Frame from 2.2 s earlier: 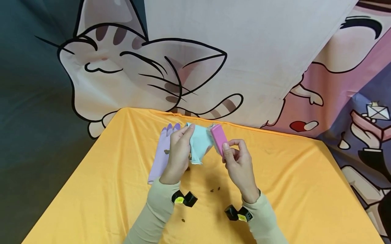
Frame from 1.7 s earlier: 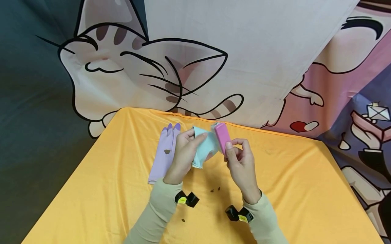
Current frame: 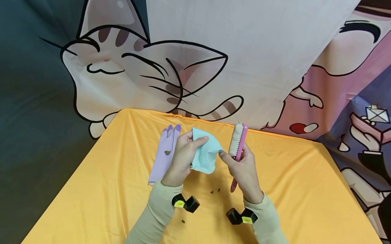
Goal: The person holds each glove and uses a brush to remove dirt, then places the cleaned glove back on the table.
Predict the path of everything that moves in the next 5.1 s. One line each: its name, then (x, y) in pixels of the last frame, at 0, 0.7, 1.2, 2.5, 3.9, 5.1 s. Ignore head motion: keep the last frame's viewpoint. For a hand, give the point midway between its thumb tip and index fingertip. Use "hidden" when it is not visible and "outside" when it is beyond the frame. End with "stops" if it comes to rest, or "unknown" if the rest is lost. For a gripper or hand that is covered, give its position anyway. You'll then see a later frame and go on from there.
mint rubber glove with pink fingertips: (206, 150) (210, 157) (213, 172) (215, 173) (206, 155) (212, 159)
pink scrub brush: (238, 149) (241, 151) (240, 151) (234, 153) (229, 147) (231, 145)
left hand: (207, 137) (213, 144) (215, 149) (216, 163) (208, 141) (220, 144)
right hand: (224, 151) (224, 153) (225, 156) (220, 159) (228, 146) (231, 145)

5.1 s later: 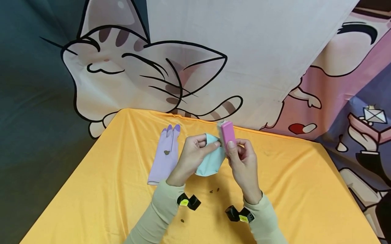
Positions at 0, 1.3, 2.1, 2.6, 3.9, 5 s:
mint rubber glove with pink fingertips: (211, 158) (204, 150) (203, 148) (212, 156) stops
pink scrub brush: (230, 144) (223, 146) (221, 147) (228, 145) stops
left hand: (219, 143) (207, 134) (203, 131) (216, 141) stops
right hand: (230, 144) (225, 148) (223, 150) (230, 146) stops

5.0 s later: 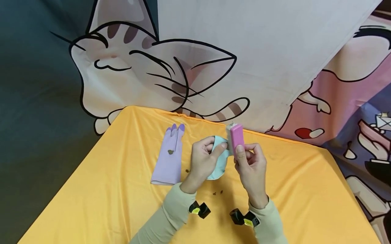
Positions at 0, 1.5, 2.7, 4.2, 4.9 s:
mint rubber glove with pink fingertips: (220, 160) (211, 159) (212, 155) (214, 160) (208, 152)
pink scrub brush: (237, 146) (226, 149) (233, 149) (230, 147) (225, 154)
left hand: (226, 145) (216, 140) (214, 138) (221, 143) (207, 134)
right hand: (239, 150) (230, 153) (236, 153) (233, 152) (229, 157)

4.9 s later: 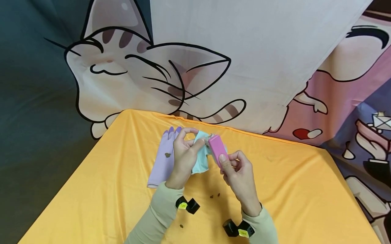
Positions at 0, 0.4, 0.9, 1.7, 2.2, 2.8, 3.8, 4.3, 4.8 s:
mint rubber glove with pink fingertips: (202, 154) (206, 155) (202, 156) (206, 160) (203, 155) (206, 155) (210, 157) (208, 157) (197, 150)
pink scrub brush: (220, 156) (227, 152) (221, 154) (220, 151) (221, 152) (226, 151) (227, 152) (223, 151) (218, 153)
left hand: (202, 136) (208, 140) (203, 138) (208, 142) (202, 138) (211, 140) (216, 147) (213, 144) (200, 137)
right hand: (223, 159) (230, 157) (224, 157) (224, 155) (225, 156) (229, 154) (230, 155) (225, 155) (220, 156)

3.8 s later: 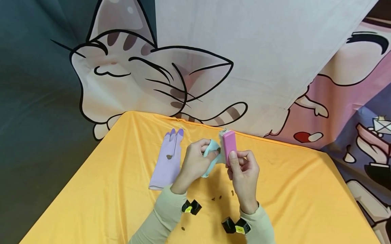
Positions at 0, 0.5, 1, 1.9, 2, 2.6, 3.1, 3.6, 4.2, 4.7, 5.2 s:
mint rubber glove with pink fingertips: (213, 159) (211, 158) (200, 151) (202, 153) (200, 152) (207, 155) (200, 151) (208, 156) (202, 150) (208, 159) (205, 155)
pink scrub brush: (230, 153) (225, 153) (221, 155) (220, 156) (220, 156) (223, 154) (222, 154) (226, 153) (228, 153) (226, 153) (224, 154)
left hand: (218, 148) (215, 146) (203, 139) (205, 141) (204, 140) (213, 148) (203, 139) (213, 146) (204, 139) (214, 145) (207, 140)
right hand: (233, 156) (228, 157) (223, 158) (222, 158) (222, 158) (224, 156) (225, 157) (228, 156) (231, 155) (228, 156) (226, 156)

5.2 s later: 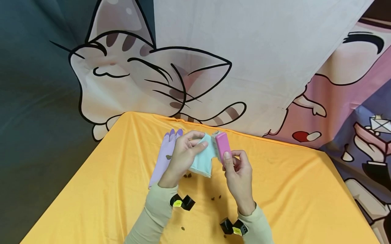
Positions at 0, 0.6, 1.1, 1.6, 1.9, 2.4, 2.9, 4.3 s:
mint rubber glove with pink fingertips: (204, 155) (205, 154) (206, 156) (204, 149) (204, 159) (203, 162) (201, 163) (163, 148)
left hand: (206, 140) (206, 140) (209, 143) (200, 140) (207, 148) (208, 143) (208, 148) (156, 132)

